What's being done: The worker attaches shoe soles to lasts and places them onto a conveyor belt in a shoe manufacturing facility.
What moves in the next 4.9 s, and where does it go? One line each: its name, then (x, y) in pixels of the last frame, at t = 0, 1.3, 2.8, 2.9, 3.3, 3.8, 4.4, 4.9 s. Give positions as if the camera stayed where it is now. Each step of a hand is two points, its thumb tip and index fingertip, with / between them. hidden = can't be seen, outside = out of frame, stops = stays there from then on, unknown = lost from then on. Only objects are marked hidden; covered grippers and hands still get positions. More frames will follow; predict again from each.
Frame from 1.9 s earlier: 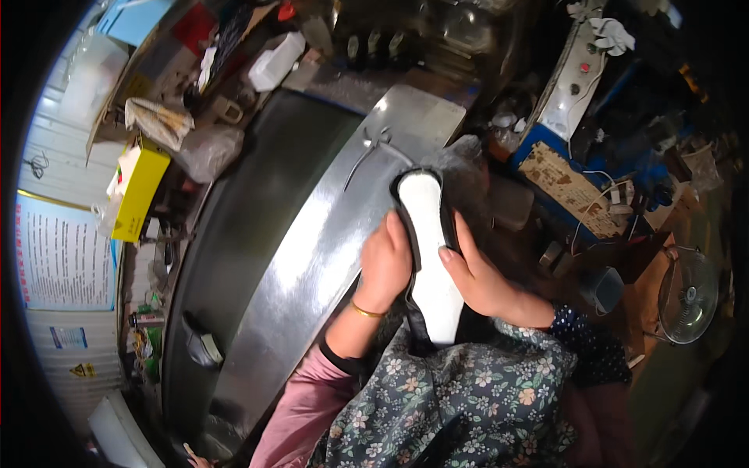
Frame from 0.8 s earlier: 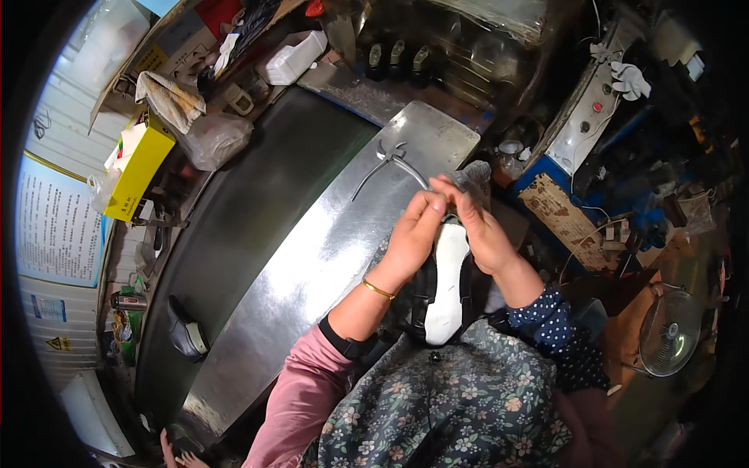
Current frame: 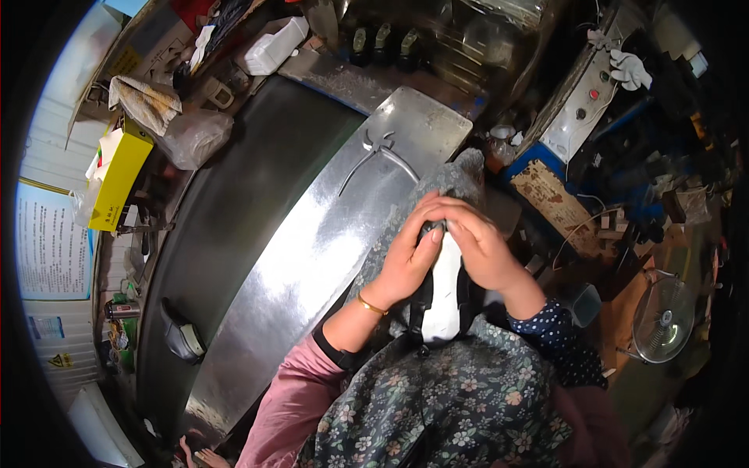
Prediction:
black shoe on last with white insole: (442, 281) (470, 91) (442, 57) stops
black shoe on last with white insole: (181, 335) (181, 335) (208, 251) (201, 250) (260, 226) (461, 313) (484, 298) (479, 278)
left hand: (444, 237)/(446, 207) (315, 267)/(317, 259) (216, 257)/(205, 261) (229, 248)/(201, 259) (277, 276)/(253, 238) (450, 201)/(467, 200) (481, 197)/(489, 206) (470, 225)/(462, 186)
right hand: (451, 225)/(433, 214) (482, 104)/(505, 85) (531, 290)/(531, 282) (535, 280)/(535, 271) (502, 202)/(496, 190) (458, 274)/(455, 245) (483, 234)/(496, 225) (501, 245)/(501, 239)

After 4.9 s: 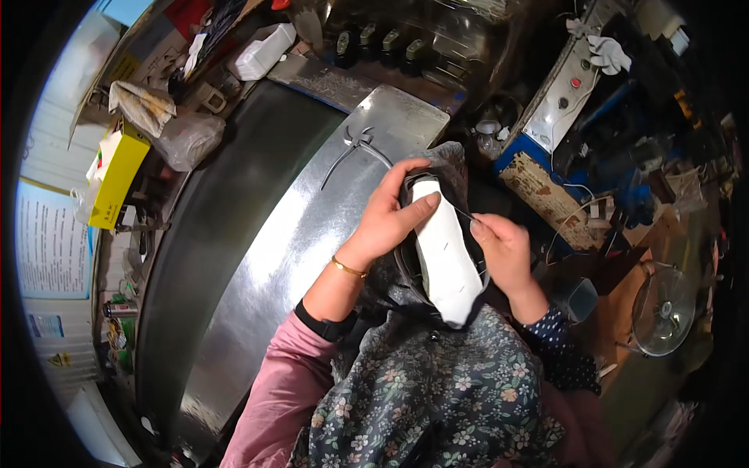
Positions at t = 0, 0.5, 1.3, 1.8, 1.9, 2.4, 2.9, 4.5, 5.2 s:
black shoe on last with white insole: (442, 250) (446, 254) (441, 250) (446, 266) (442, 266) (453, 267) (430, 255) (411, 243) (427, 256)
left hand: (436, 203)/(428, 167) (433, 226)/(422, 186) (439, 219)/(423, 176) (439, 229)/(429, 192) (436, 226)/(425, 190) (436, 225)/(425, 189) (385, 198)/(402, 184) (422, 210)/(432, 189) (434, 210)/(441, 189)
right hand: (472, 225)/(473, 219) (450, 218)/(458, 210) (429, 182)/(428, 175) (476, 232)/(454, 231) (457, 240)/(442, 238) (464, 239)/(445, 245) (440, 252)/(450, 214) (446, 198)/(420, 176) (441, 198)/(422, 193)

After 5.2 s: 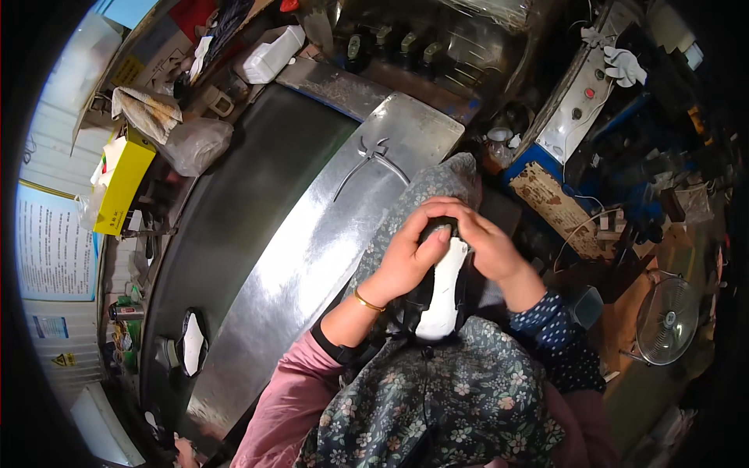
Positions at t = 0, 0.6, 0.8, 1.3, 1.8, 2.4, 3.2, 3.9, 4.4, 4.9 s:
black shoe on last with white insole: (442, 283) (441, 286) (439, 286) (500, 291) (505, 168) (447, 73) hidden hidden hidden hidden
black shoe on last with white insole: (193, 342) (193, 342) (193, 342) (193, 342) (193, 342) (193, 342) (216, 299) (286, 197) (495, 272) (477, 234)
left hand: (449, 232)/(456, 209) (446, 244)/(455, 211) (447, 253)/(446, 207) (502, 385)/(536, 367) (412, 255)/(410, 248) (354, 259)/(356, 248) (199, 293)/(193, 289) (194, 256)/(195, 248) (481, 249)/(463, 182) (453, 207)/(441, 166)
right hand: (456, 219)/(436, 212) (464, 235)/(448, 208) (458, 224)/(439, 207) (543, 257)/(517, 242) (572, 182)/(552, 168) (455, 120)/(450, 114) (469, 224)/(474, 203) (409, 219)/(408, 173) (458, 223)/(461, 186) (471, 204)/(469, 163)

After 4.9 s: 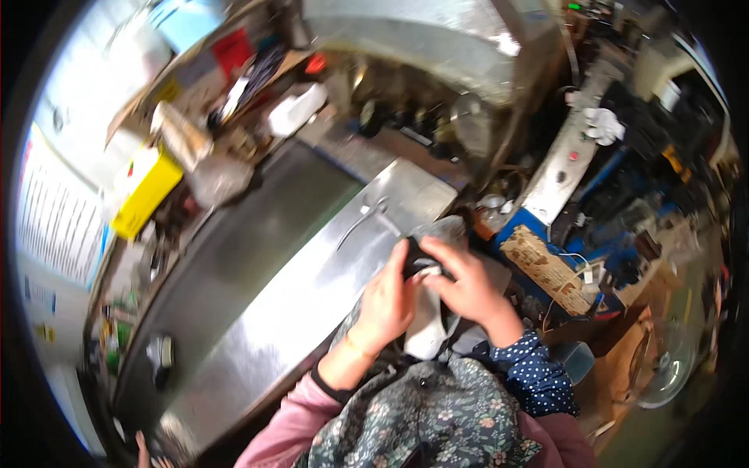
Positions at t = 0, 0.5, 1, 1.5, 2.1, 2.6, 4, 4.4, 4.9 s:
black shoe on last with white insole: (424, 302) (422, 305) (416, 307) (420, 316) (420, 322) (414, 326) (418, 314) (411, 301) (428, 292)
left hand: (413, 279)/(403, 245) (437, 293)/(418, 241) (439, 288)/(415, 234) (441, 291)/(417, 235) (413, 243)/(419, 226) (432, 300)/(426, 264) (411, 255)/(414, 235) (401, 269)/(387, 276) (403, 289)/(388, 299)
right hand: (427, 278)/(426, 244) (436, 260)/(443, 247) (414, 261)/(423, 251) (417, 268)/(423, 258) (433, 282)/(433, 264) (442, 326)/(448, 306) (430, 321)/(435, 295) (411, 316)/(439, 286) (429, 307)/(457, 278)

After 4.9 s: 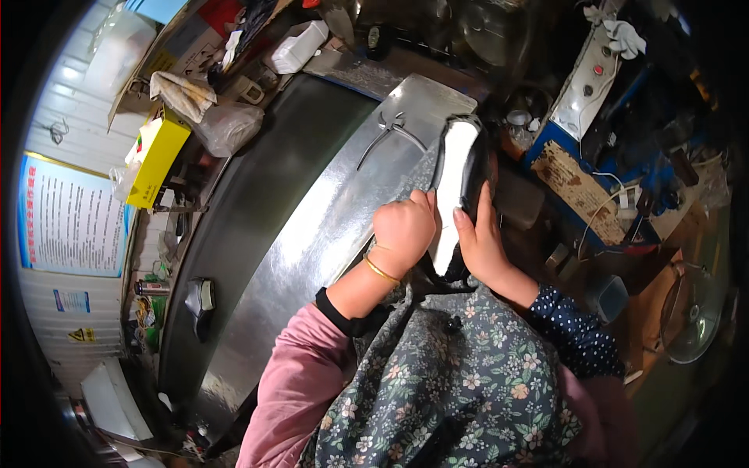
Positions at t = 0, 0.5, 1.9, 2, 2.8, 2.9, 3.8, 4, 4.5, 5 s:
black shoe on last with white insole: (455, 197) (439, 221) (433, 212) (436, 212) (431, 94) (407, 64) hidden hidden hidden hidden
black shoe on last with white insole: (200, 305) (200, 305) (200, 305) (200, 305) (200, 305) (200, 305) (201, 295) (204, 279) (213, 263) (354, 184)
left hand: (428, 197)/(413, 209) (403, 156)/(432, 146) (468, 217)/(470, 165) (476, 232)/(478, 167) (328, 233)/(330, 229) (311, 257)/(313, 254) (206, 288)/(209, 292) (216, 295)/(196, 302) (232, 279)/(232, 285) (337, 215)/(391, 230)
right hand: (458, 214)/(486, 183) (462, 228)/(467, 234) (468, 188)/(455, 166) (472, 190)/(461, 164) (506, 101)/(505, 94) (447, 61)/(451, 46) (593, 273)/(591, 271) (618, 296)/(614, 297) (570, 264)/(568, 262) (522, 86)/(520, 44)

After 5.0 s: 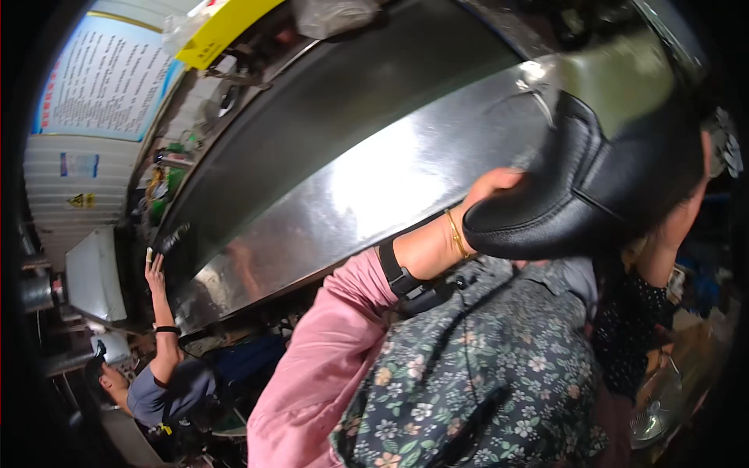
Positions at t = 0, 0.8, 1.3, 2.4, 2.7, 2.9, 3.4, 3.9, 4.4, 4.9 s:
black shoe on last with white insole: (591, 170) (636, 268) (611, 261) (609, 239) (611, 236) (603, 247) (628, 245) (630, 241) (665, 284) (592, 280)
left hand: (514, 170)/(563, 217) (612, 230)/(624, 196) (598, 220)/(602, 187) (554, 227)/(538, 212) (560, 186)/(565, 183) (587, 143)/(605, 171) (610, 196)/(618, 188) (608, 200)/(615, 190) (633, 284)/(648, 252) (514, 129)/(513, 119)
right hand: (694, 174)/(702, 139) (605, 235)/(612, 205) (600, 237)/(578, 223) (575, 246)/(599, 216) (572, 246)/(610, 219) (573, 256)/(593, 218) (613, 196)/(600, 181) (614, 200)/(607, 179) (669, 239)/(654, 201) (631, 308)/(618, 287)

